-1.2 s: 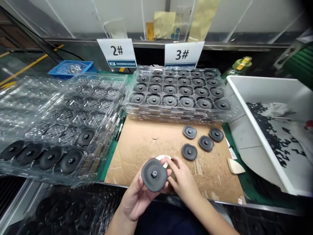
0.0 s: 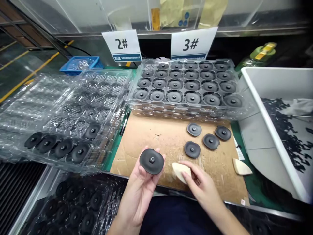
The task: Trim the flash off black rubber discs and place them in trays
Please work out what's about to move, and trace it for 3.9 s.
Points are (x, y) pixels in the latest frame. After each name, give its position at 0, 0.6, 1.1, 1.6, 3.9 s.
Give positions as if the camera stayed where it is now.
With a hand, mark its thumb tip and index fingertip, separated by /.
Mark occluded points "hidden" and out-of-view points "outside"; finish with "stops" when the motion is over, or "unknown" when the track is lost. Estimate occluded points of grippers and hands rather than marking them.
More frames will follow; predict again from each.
black rubber disc: (152, 161) (175, 167) (178, 182) hidden hidden
cream wedge-shaped sponge: (181, 172) (178, 180) (197, 187) (150, 177) (136, 181)
left hand: (142, 163)/(146, 148) (176, 173)/(174, 156) (173, 191)/(176, 163) unknown
right hand: (183, 172)/(178, 164) (184, 180)/(172, 165) (202, 195)/(187, 180) (168, 175)/(155, 175) (159, 176)/(145, 177)

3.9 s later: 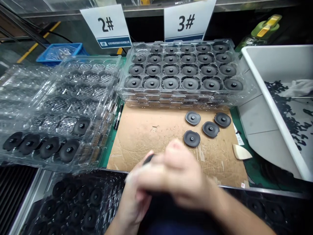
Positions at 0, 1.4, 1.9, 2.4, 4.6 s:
black rubber disc: hidden (160, 173) (160, 177) (162, 184) (156, 190)
cream wedge-shaped sponge: (131, 178) (153, 152) (184, 151) (147, 173) (135, 174)
right hand: (159, 170)/(142, 172) (175, 155)/(158, 152) (184, 159)/(177, 148) (176, 174)/(154, 173) (157, 183)/(138, 174)

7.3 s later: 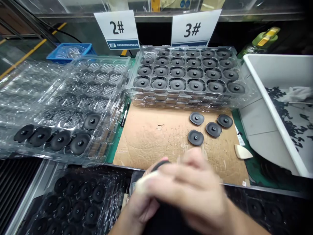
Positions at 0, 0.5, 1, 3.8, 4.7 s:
black rubber disc: (160, 167) (165, 184) hidden (166, 177) (186, 210)
cream wedge-shaped sponge: (146, 182) (158, 168) (160, 201) (168, 147) (168, 147)
left hand: (151, 181)/(165, 160) (160, 190)/(164, 167) unknown
right hand: (175, 172)/(158, 166) (165, 176)/(151, 173) (183, 189)/(161, 194) (216, 176)/(212, 163) (203, 224)/(195, 214)

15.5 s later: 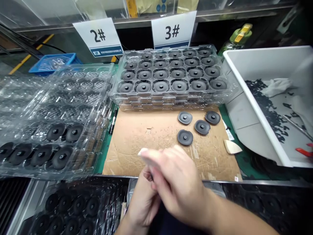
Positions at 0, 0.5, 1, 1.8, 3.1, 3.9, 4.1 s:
cream wedge-shaped sponge: (147, 157) (144, 181) (127, 178) (158, 158) (174, 179) (169, 175) (178, 162)
black rubber disc: (153, 176) (152, 184) (151, 193) (142, 163) (156, 184) (147, 171) (156, 170)
right hand: (162, 180)/(148, 166) (163, 193)/(143, 187) (153, 167)/(139, 163) (163, 161)/(157, 154) (188, 196)/(170, 183) (175, 170)/(167, 166) (179, 170)/(169, 159)

